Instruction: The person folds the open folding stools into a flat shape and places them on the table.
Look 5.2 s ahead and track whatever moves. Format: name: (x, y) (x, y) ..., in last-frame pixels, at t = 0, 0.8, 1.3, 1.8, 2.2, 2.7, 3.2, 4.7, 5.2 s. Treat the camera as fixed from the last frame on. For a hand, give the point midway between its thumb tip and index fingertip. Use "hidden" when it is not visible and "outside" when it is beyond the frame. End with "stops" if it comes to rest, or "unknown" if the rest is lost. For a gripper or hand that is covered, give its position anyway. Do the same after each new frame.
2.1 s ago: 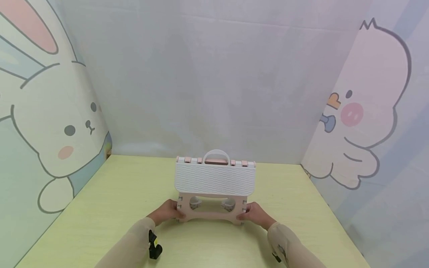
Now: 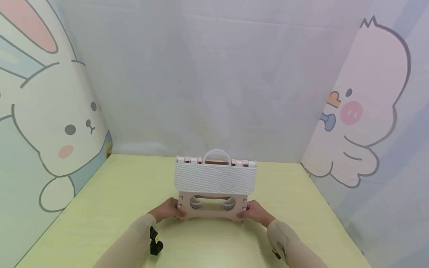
left hand: (185, 216) (185, 217) (185, 217) (185, 217) (185, 216) (185, 217) (185, 216) (176, 213) (183, 206)
right hand: (238, 219) (238, 219) (238, 219) (238, 219) (238, 219) (238, 219) (239, 219) (245, 216) (241, 208)

